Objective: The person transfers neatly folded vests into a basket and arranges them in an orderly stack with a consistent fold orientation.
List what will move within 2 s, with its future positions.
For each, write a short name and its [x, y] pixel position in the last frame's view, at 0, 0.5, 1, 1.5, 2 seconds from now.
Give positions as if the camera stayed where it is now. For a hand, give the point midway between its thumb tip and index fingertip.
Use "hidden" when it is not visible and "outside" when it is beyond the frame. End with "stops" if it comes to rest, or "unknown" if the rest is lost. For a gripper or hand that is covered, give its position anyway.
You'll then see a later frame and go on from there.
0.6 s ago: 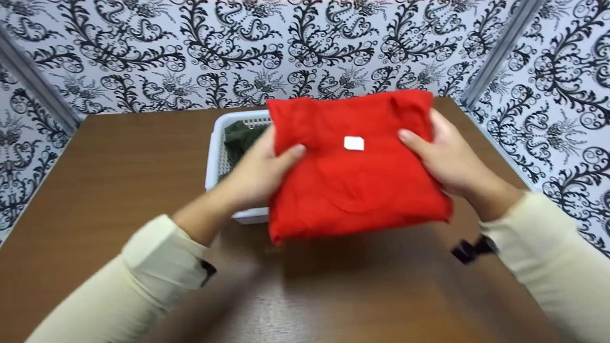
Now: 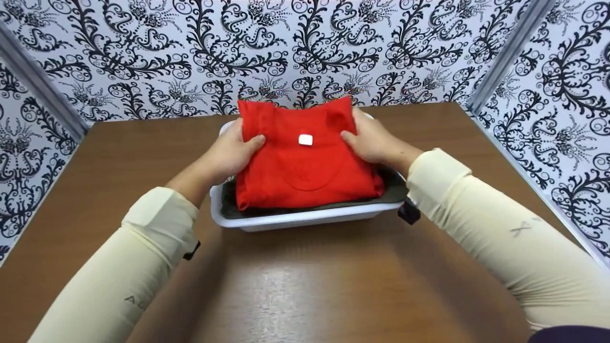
left hand: [266, 134] [264, 150] [262, 158] [255, 150] [298, 174]
right hand: [343, 128] [341, 144] [345, 149] [349, 145] [329, 178]

